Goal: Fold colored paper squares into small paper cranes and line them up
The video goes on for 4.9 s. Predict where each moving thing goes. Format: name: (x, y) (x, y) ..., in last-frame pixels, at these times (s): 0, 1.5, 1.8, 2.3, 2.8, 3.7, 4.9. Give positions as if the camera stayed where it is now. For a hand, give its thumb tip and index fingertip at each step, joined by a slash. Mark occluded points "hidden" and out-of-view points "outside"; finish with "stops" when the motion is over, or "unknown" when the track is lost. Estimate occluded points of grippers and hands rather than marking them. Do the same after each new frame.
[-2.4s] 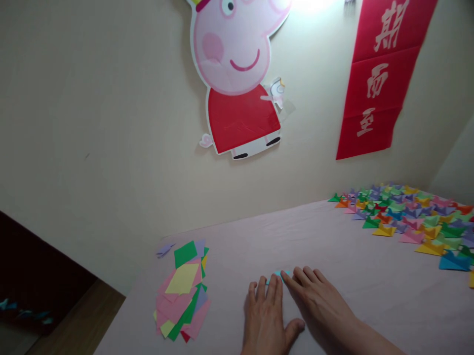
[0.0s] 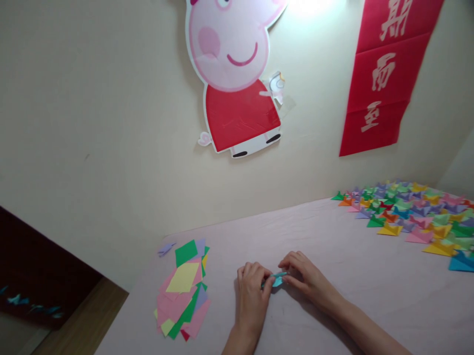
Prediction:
light blue paper crane: (277, 281) (278, 282) (279, 282) (278, 282) (277, 282) (279, 285) (273, 268)
right hand: (283, 274)/(281, 274) (287, 271)/(286, 277) (286, 270)/(286, 276) (288, 269)/(285, 275) (287, 271)/(284, 278) (283, 272)/(287, 281) (272, 268)/(274, 276)

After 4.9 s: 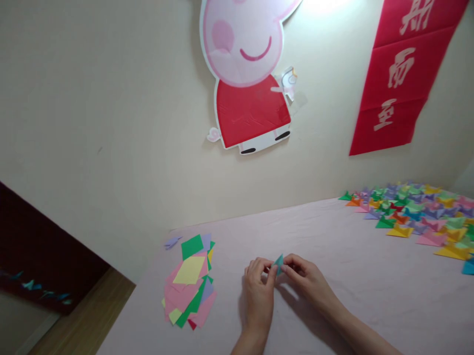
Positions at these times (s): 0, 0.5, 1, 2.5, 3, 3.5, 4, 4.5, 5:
left hand: (274, 265)/(277, 271) (282, 270)/(282, 277) (282, 269)/(283, 278) (278, 264)/(278, 268) (278, 263)/(277, 269) (279, 266)/(280, 273) (278, 271)/(279, 276) (280, 270)/(280, 279) (283, 274)/(283, 271)
right hand: (279, 264)/(280, 272) (281, 266)/(284, 270) (283, 265)/(287, 271) (280, 270)/(288, 281) (280, 266)/(292, 281) (280, 264)/(291, 277) (280, 265)/(289, 276) (282, 264)/(286, 273) (283, 262)/(278, 262)

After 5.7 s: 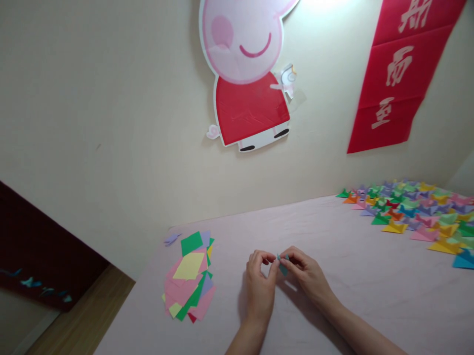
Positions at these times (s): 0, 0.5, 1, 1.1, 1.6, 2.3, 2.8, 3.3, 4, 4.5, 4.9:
light blue paper crane: (283, 264) (282, 262) (285, 264) (285, 265) (285, 262) (290, 268) (280, 264) (278, 264) (279, 260) stops
left hand: (275, 262)/(276, 264) (275, 263)/(277, 267) (278, 260)/(278, 269) (278, 260)/(278, 270) (280, 261)/(279, 265) (284, 269)/(285, 272) (276, 259)/(274, 270) (275, 259)/(273, 270) (280, 261)/(277, 267) (277, 259)/(275, 263) (276, 259)/(268, 263)
right hand: (280, 258)/(281, 265) (280, 260)/(280, 266) (281, 262)/(278, 267) (282, 263)/(278, 267) (281, 260)/(282, 266) (282, 256)/(284, 265) (283, 257)/(283, 258) (280, 261)/(281, 264) (280, 259)/(282, 252) (279, 259)/(282, 263) (279, 259)/(285, 259)

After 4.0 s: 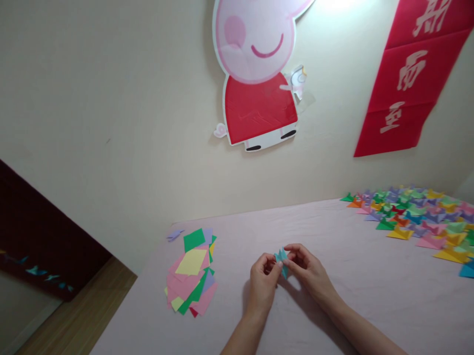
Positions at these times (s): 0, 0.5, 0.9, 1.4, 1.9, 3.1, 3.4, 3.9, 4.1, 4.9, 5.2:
light blue paper crane: (281, 259) (280, 256) (280, 257) (279, 257) (281, 260) (284, 267) (283, 264) (284, 264) (284, 266) (285, 269) (290, 272)
left hand: (283, 260)/(279, 267) (280, 258)/(278, 263) (279, 259)/(270, 263) (282, 260)/(280, 269) (283, 261)/(281, 273) (288, 268)/(287, 282) (287, 266)/(285, 281) (288, 266)/(286, 278) (289, 268)/(286, 277) (290, 272)/(288, 263) (290, 281)/(286, 259)
right hand: (283, 258)/(284, 252) (282, 258)/(284, 263) (282, 259)/(288, 259) (283, 258)/(284, 260) (284, 258)/(284, 261) (284, 257)/(288, 270) (293, 248)/(283, 261) (289, 254)/(289, 265) (291, 261)/(289, 263) (291, 271)/(288, 278) (296, 274)/(296, 281)

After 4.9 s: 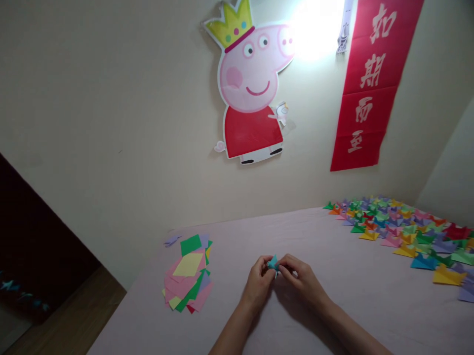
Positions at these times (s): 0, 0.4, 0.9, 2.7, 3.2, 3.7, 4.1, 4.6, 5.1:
light blue paper crane: (273, 264) (277, 268) (380, 246) stops
pale yellow paper square: (187, 265) (187, 265) (187, 265) (187, 265) (187, 265) (187, 265) (186, 261) (192, 264) (224, 263)
left hand: (278, 267)/(276, 261) (278, 276)/(275, 258) (276, 276)/(279, 264) (214, 226)/(209, 224) outside outside/(332, 345) (196, 280)/(191, 264) (197, 273)/(194, 271) (221, 262)/(222, 267)
right hand: (278, 266)/(276, 273) (283, 270)/(283, 276) (386, 242)/(390, 246) unknown

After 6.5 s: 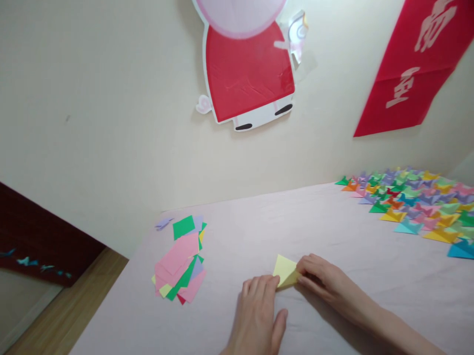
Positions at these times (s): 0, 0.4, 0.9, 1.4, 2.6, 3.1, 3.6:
pale yellow paper square: (285, 272) (281, 270) (281, 268) (282, 267) (280, 285) (289, 283) (281, 271)
left hand: (277, 314)/(281, 282) (285, 316)/(284, 282) (291, 312)/(285, 282) (293, 309)/(286, 281) (267, 321)/(263, 274) (301, 351)/(287, 290) (298, 330)/(279, 277)
right hand: (297, 275)/(300, 285) (287, 260)/(285, 262) (287, 261)/(287, 268) (285, 269)/(283, 266) (294, 275)/(282, 275) (301, 268)/(295, 275) (292, 265)/(295, 273)

